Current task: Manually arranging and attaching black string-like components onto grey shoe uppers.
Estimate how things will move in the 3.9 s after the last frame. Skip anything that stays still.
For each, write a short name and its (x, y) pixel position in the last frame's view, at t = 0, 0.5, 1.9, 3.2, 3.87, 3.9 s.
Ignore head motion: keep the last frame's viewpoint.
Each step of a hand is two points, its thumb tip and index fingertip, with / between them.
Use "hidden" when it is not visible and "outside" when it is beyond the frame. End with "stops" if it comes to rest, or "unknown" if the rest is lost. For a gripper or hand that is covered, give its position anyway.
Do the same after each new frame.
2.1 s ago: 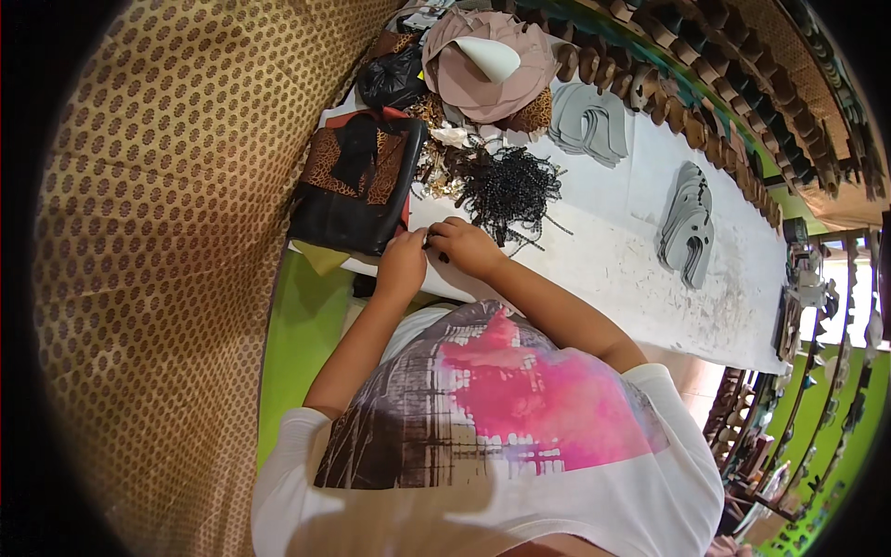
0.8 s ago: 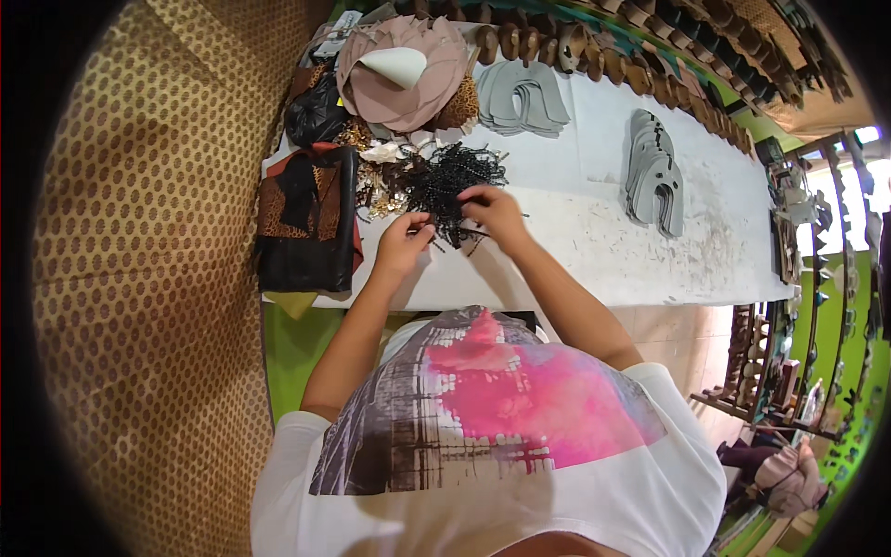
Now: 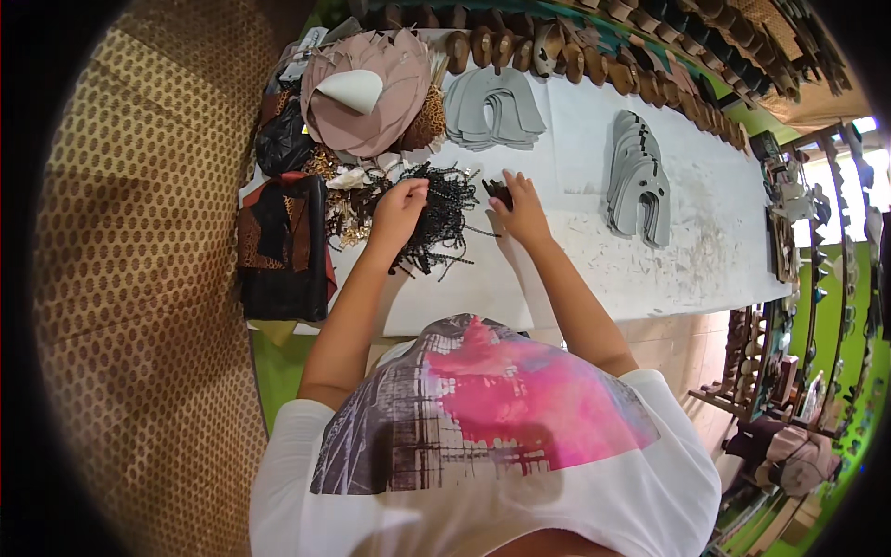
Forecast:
tangle of black strings: (434, 213) (412, 211) (416, 219) (414, 223) (426, 215) (427, 215)
left hand: (427, 191)/(429, 184) (469, 218)/(468, 192) (384, 216)/(380, 199) (349, 182)/(345, 175) (367, 224)/(359, 218) (367, 224)/(359, 219)
right hand: (494, 200)/(506, 171) (494, 198)/(491, 185) (436, 211)/(432, 201) (409, 201)/(407, 191) (392, 200)/(386, 192) (392, 199)/(387, 192)

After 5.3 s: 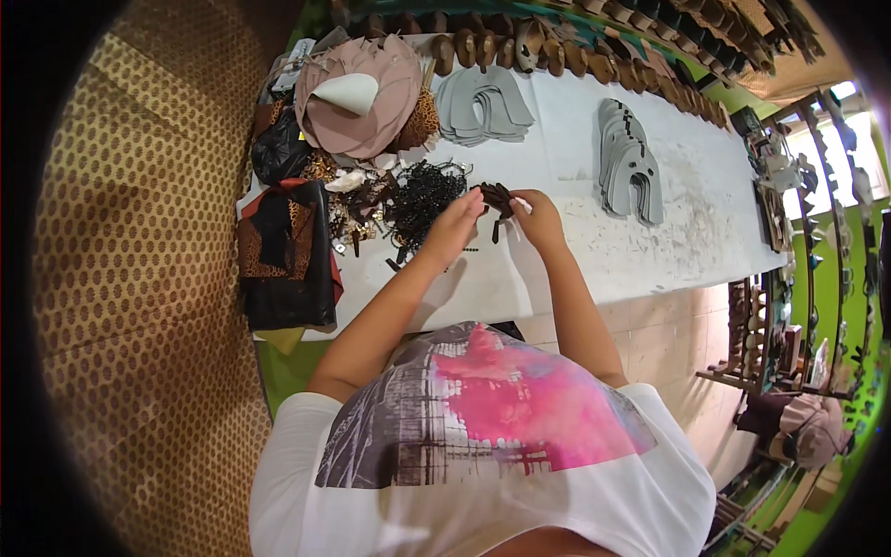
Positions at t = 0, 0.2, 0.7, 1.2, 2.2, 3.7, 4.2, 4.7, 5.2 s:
left hand: (476, 205)/(472, 194) (424, 229)/(429, 223) (396, 273)/(394, 263) (392, 263)/(388, 253) (345, 222)/(342, 220) (353, 212)/(353, 206) (356, 208)/(350, 201) (367, 211)/(357, 208) (368, 217)/(358, 213)
right hand: (514, 202)/(514, 194) (496, 231)/(501, 222) (485, 222)/(483, 214) (499, 203)/(501, 192) (440, 248)/(446, 247) (401, 178)/(400, 175) (412, 170)/(414, 164) (398, 167)/(405, 161) (417, 141)/(421, 143)

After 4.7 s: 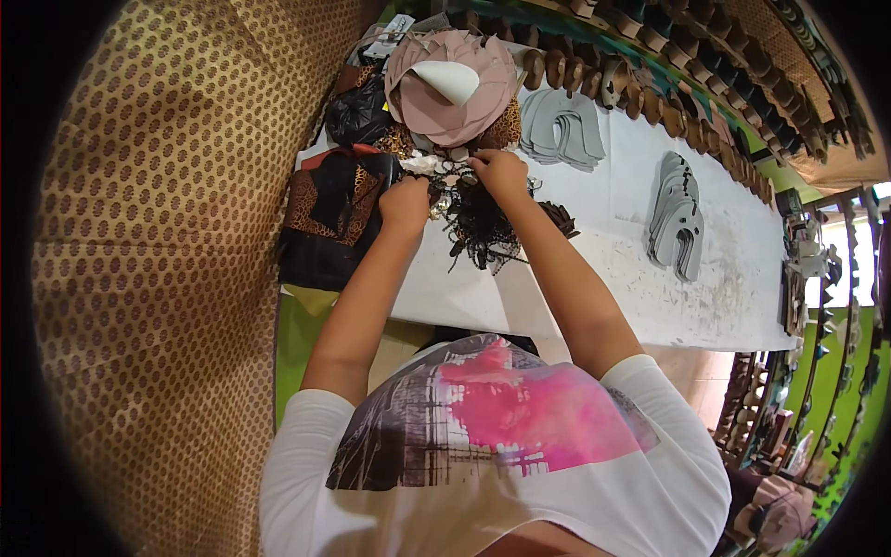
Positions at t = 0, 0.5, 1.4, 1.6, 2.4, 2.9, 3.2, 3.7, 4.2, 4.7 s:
left hand: (428, 198)/(419, 192) (428, 204)/(420, 197) (425, 198)/(417, 191) (426, 192)/(412, 188) (549, 229)/(545, 213) (519, 218)/(520, 203) (437, 202)/(428, 196) (426, 211)/(424, 204) (427, 196)/(423, 195) (442, 203)/(430, 201)
right hand: (470, 165)/(477, 161) (497, 145)/(499, 148) (509, 157)/(509, 155) (503, 174)/(510, 169) (571, 202)/(569, 206) (576, 209)/(574, 208) (564, 200)/(561, 198) (462, 191)/(466, 189) (471, 173)/(474, 169) (501, 161)/(499, 157)

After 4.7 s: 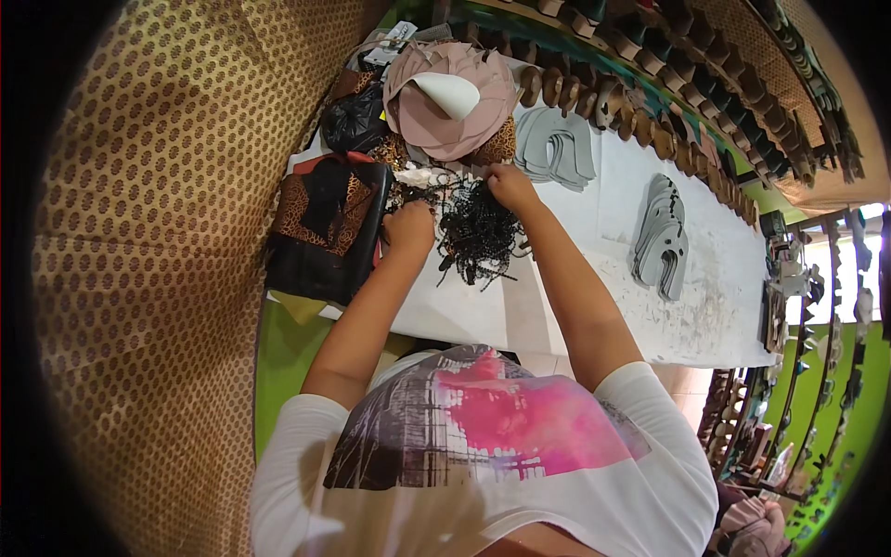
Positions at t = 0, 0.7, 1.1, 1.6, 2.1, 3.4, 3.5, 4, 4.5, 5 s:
left hand: (431, 216)/(420, 213) (414, 212)/(414, 213) (399, 201)/(399, 197) (415, 234)/(405, 230) (406, 235)/(396, 236) (419, 229)/(421, 216) (433, 230)/(434, 215) (482, 243)/(474, 213) (397, 213)/(388, 210) (450, 234)/(447, 227)
right hand: (492, 176)/(490, 172) (500, 183)/(501, 179) (495, 195)/(496, 187) (486, 183)/(483, 179) (493, 178)/(488, 167) (507, 198)/(497, 200) (499, 202)/(485, 206) (506, 214)/(488, 214) (507, 211)/(497, 209) (489, 211)/(474, 211)

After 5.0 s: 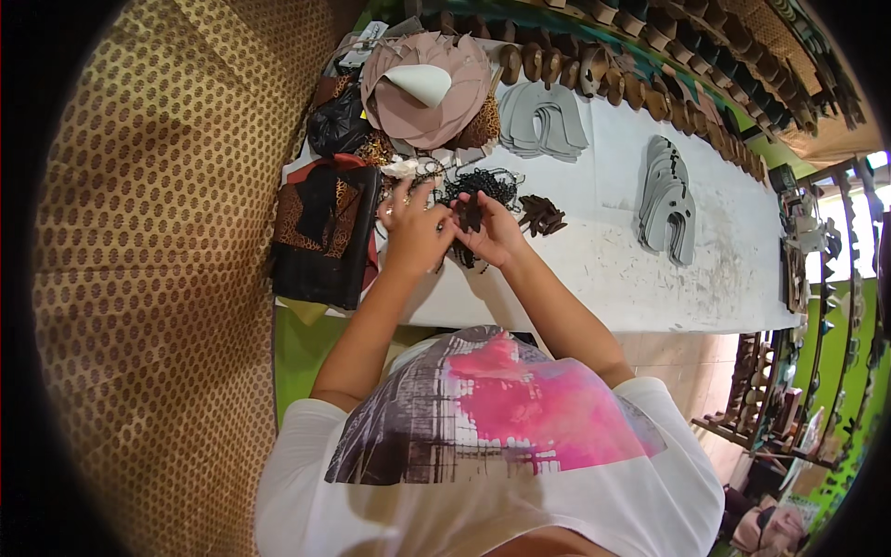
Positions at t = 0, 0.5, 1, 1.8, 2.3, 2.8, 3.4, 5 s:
tangle of black strings: (482, 195) (482, 195) (482, 195) (482, 195) (482, 195) (482, 195) (475, 206) (499, 204)
left hand: (443, 221)/(439, 214) (404, 190)/(400, 186) (401, 195)/(393, 186) (395, 196)/(387, 189) (417, 200)/(411, 197) (424, 199)/(416, 180) (492, 226)/(495, 196) (507, 143)/(511, 137)
right hand: (481, 193)/(466, 195) (489, 190)/(474, 192) (493, 190)/(478, 190) (496, 195)/(485, 195) (439, 192)/(430, 201) (534, 197)/(533, 193) (569, 198)/(561, 197) (570, 153)/(567, 145)

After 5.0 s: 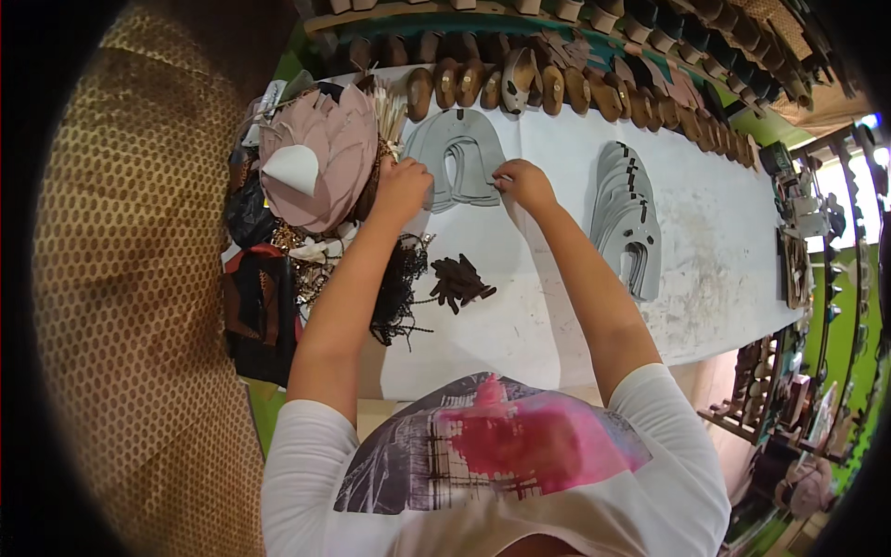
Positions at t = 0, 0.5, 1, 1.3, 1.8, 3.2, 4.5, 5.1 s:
grey U-shaped shoe upper with brown tab: (457, 143) (465, 137) (535, 257) (542, 280) (539, 279) (535, 270) stops
grey shoe upper with white underside: hidden (472, 169) (472, 169) (472, 169) (478, 160) (454, 149) stops
left hand: (422, 191)/(426, 183) (428, 157)/(428, 149) (500, 293)/(501, 288) (506, 335)/(504, 326) (472, 183)/(473, 176) (536, 329)/(526, 291) (538, 330)/(529, 296) unknown
right hand: (499, 185)/(496, 174) (522, 147)/(520, 137) (579, 287)/(575, 281) (575, 326)/(576, 315) (573, 323)/(576, 311) (539, 298)/(548, 271) (547, 263)/(547, 258) (564, 269)/(558, 259)

